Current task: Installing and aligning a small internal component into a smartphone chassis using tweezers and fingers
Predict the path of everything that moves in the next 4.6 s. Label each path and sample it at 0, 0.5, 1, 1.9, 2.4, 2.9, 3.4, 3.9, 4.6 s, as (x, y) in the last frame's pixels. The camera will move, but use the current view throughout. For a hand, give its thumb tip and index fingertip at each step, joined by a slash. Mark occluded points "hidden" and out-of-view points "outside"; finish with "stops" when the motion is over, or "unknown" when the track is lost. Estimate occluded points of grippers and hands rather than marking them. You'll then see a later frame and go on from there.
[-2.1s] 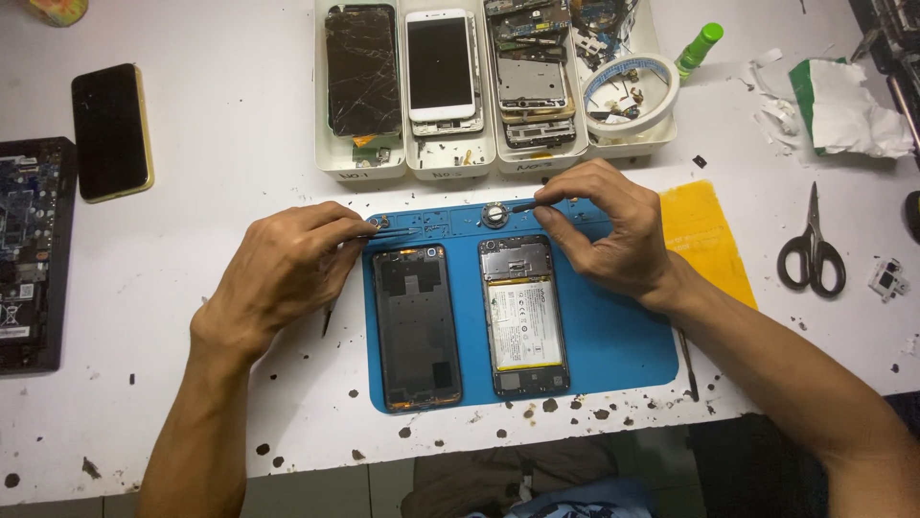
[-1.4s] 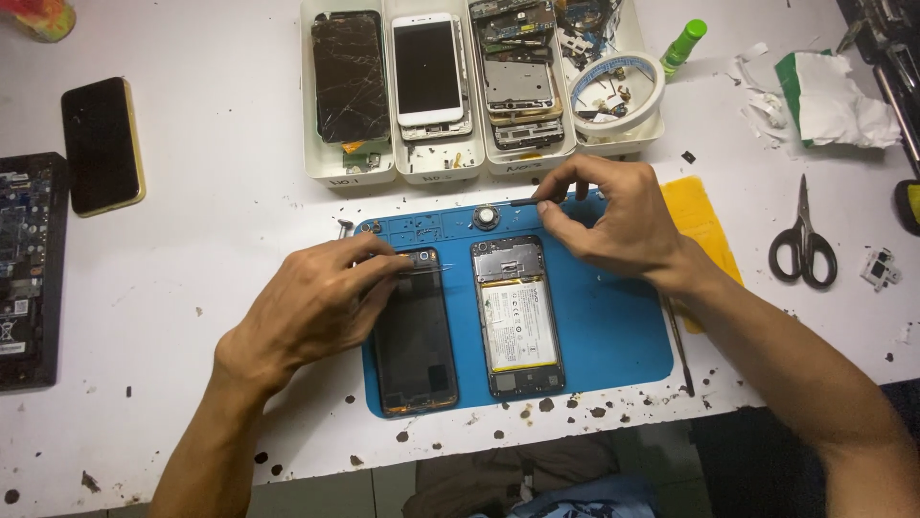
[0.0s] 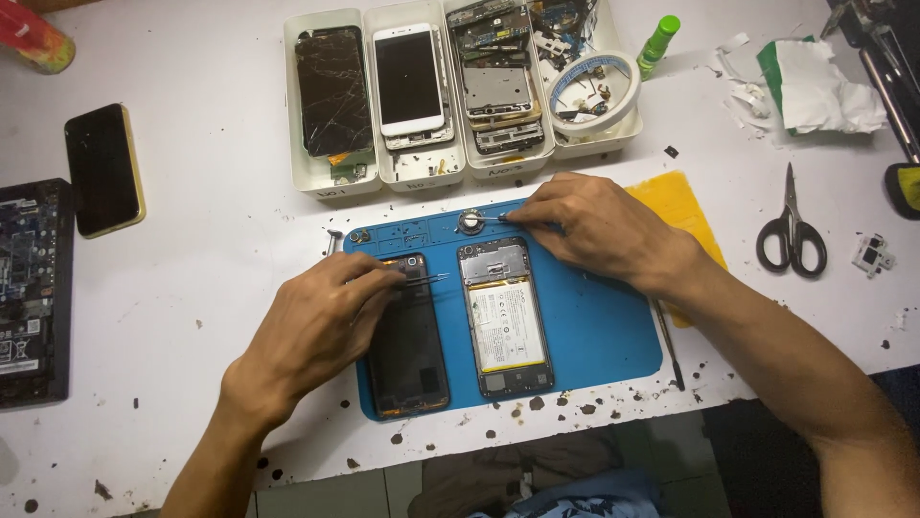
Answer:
thin black-handled precision screwdriver: (513, 219) (514, 218) (514, 219) (516, 214) (522, 201) (514, 213) (518, 210) (520, 208) (510, 203)
left hand: (385, 286)/(399, 282) (395, 305)/(401, 296) (448, 278)/(445, 253) (465, 264)/(470, 237) (464, 263)/(470, 238) (465, 265)/(469, 237) (463, 262)/(469, 237) (432, 261)/(468, 236) (426, 263)/(468, 236)
right hand: (528, 220)/(515, 218) (525, 223)/(514, 219) (525, 223)/(516, 221) (534, 220)/(527, 219) (526, 203)/(519, 201) (522, 218)/(513, 215) (527, 215)/(525, 210) (530, 211)/(526, 207) (509, 208)/(500, 205)

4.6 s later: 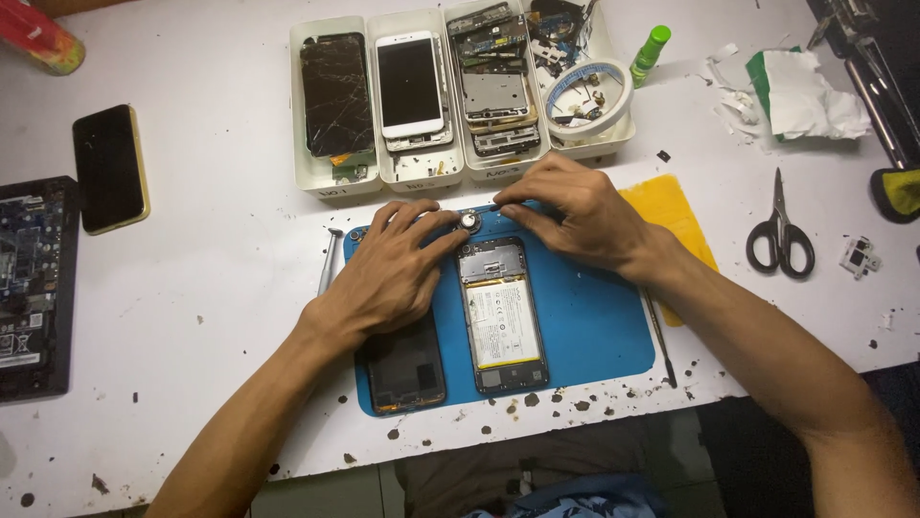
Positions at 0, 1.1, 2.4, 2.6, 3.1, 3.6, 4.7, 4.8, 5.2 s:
left hand: (426, 261)/(467, 235) (420, 263)/(467, 234) (425, 264)/(469, 233) (423, 264)/(469, 233) (414, 254)/(466, 236) (409, 241)/(464, 237) stops
right hand: (506, 208)/(498, 204) (513, 213)/(508, 207) (514, 216)/(511, 211) (516, 215)/(513, 209) (513, 211)/(507, 209) (516, 215)/(515, 212) (523, 216)/(523, 212) (517, 213)/(515, 209) (515, 219)/(512, 216)

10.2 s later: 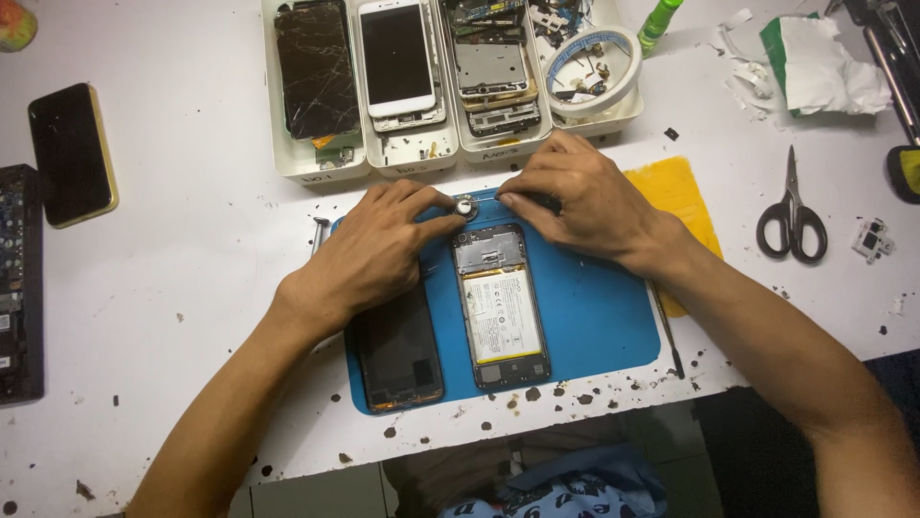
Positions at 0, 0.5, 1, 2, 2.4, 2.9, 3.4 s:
thin black-handled precision screwdriver: (507, 197) (508, 200) (506, 203) (506, 201) (505, 201) (517, 193) (537, 189)
left hand: (395, 233)/(463, 224) (393, 234)/(462, 223) (397, 235)/(462, 224) (397, 232)/(462, 224) (398, 233)/(463, 223) (398, 235)/(464, 225) (416, 252)/(464, 229)
right hand: (509, 196)/(506, 193) (511, 200)/(507, 196) (506, 202)/(502, 200) (510, 200)/(508, 198) (508, 201)/(506, 198) (519, 196)/(515, 191) (533, 181)/(524, 185)

